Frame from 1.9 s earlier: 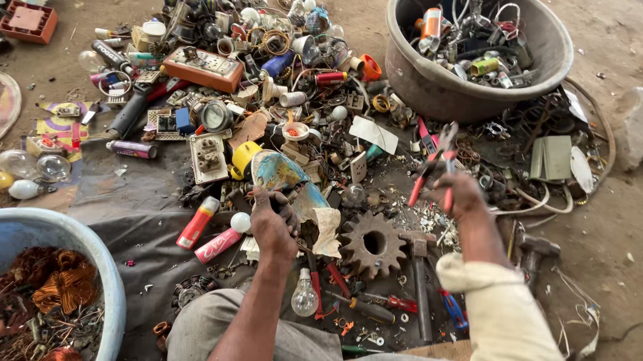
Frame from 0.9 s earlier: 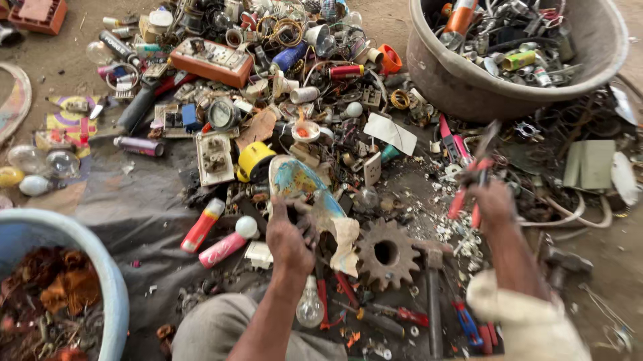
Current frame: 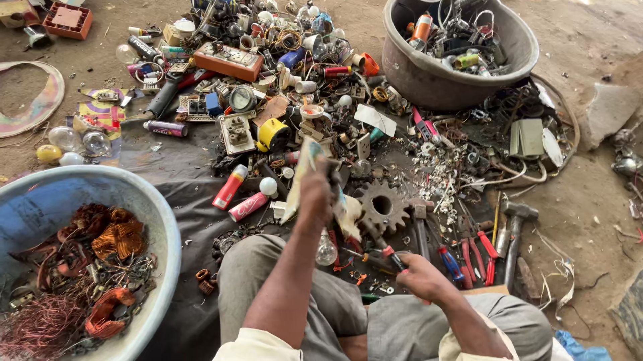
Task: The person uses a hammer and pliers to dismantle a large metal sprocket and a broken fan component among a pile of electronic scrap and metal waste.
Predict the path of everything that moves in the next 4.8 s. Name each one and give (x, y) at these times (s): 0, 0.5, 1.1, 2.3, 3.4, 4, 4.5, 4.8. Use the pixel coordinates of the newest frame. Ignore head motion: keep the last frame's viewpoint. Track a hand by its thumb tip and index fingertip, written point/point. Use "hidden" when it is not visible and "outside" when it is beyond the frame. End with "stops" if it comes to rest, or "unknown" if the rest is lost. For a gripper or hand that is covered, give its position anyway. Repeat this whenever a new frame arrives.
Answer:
red-handled pliers: (387, 251) (352, 237) (368, 274) stops
round wire-rimmed fabric fan: (313, 180) (298, 204) (312, 206) (321, 232) (317, 236) (327, 236) (314, 224) (308, 232)
long pale edging strip: hidden hidden hidden hidden (399, 225) (409, 244) (414, 216) (418, 215)
left hand: (322, 159)/(339, 167) (298, 163)/(322, 166) (330, 166)/(344, 177) (327, 182)/(340, 189) (326, 185)/(345, 198) (285, 183)/(305, 186) (327, 181)/(343, 188) (328, 178)/(342, 199)
right hand: (400, 280)/(391, 265) (348, 245)/(357, 240) (364, 221)/(368, 221) (396, 225)/(392, 227) (398, 222)/(392, 220) (468, 232)/(454, 231) (391, 221)/(386, 217) (388, 221)/(385, 221)

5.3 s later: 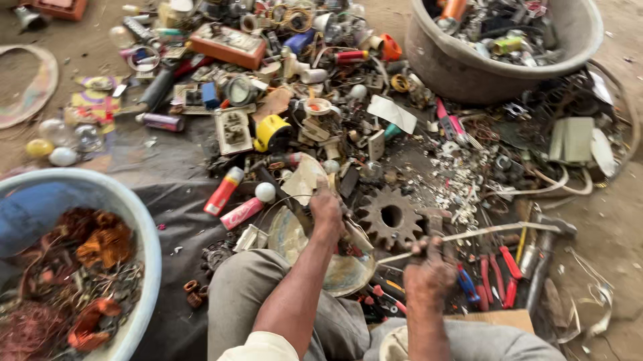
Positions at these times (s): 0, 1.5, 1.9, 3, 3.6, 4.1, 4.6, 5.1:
round wire-rimmed fabric fan: (320, 246) (312, 242) (318, 243) (320, 252) (328, 242) (320, 233) (315, 242) (313, 230)
long pale edging strip: (462, 236) (437, 218) (457, 223) (435, 197) (495, 238) (417, 237) (411, 223) (422, 251)
torn faded fabric scrap: hidden hidden hidden (298, 176) (245, 172) (279, 176) (272, 164) (243, 149)
left hand: (317, 174)/(331, 188) (328, 170)/(339, 192) (320, 164)/(333, 186) (354, 189)/(362, 207) (307, 176)/(321, 182) (359, 190)/(364, 200) (335, 190)/(349, 208) (310, 176)/(323, 182)
right hand: (434, 235)/(431, 231) (419, 230)/(410, 232) (436, 226)/(424, 222) (421, 231)/(401, 244) (467, 249)/(449, 262) (404, 225)/(392, 228) (405, 233)/(389, 241) (426, 265)/(413, 280)

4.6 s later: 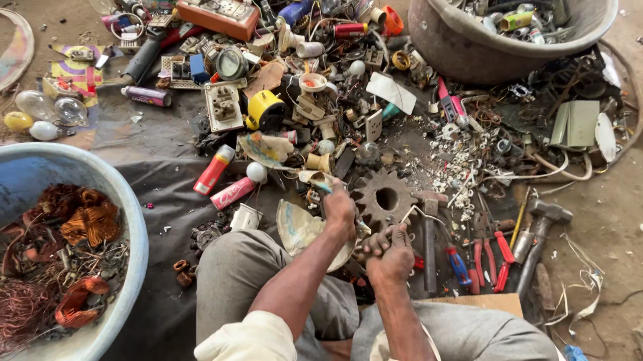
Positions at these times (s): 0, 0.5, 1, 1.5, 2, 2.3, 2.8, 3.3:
round wire-rimmed fabric fan: (313, 229) (312, 216) (302, 206) (307, 207) (309, 217) (312, 207) (310, 204) (309, 211)
long pale edging strip: (412, 211) (422, 239) (446, 217) (413, 205) (411, 196) (434, 212) (500, 247) (406, 217)
torn faded fabric scrap: (266, 149) (238, 133) (220, 200) stops
left hand: (335, 176)/(348, 194) (310, 161)/(323, 167) (336, 169)/(332, 192) (360, 182)/(368, 190) (344, 170)/(360, 182) (325, 163)/(337, 173) (312, 157)/(328, 161) (316, 144)/(340, 148)
right hand: (405, 221)/(389, 229) (426, 253)/(412, 268) (454, 222)/(434, 224) (415, 209)/(403, 204) (412, 208)/(398, 213) (437, 227)/(425, 235) (488, 275)/(482, 272) (380, 237)/(396, 227)

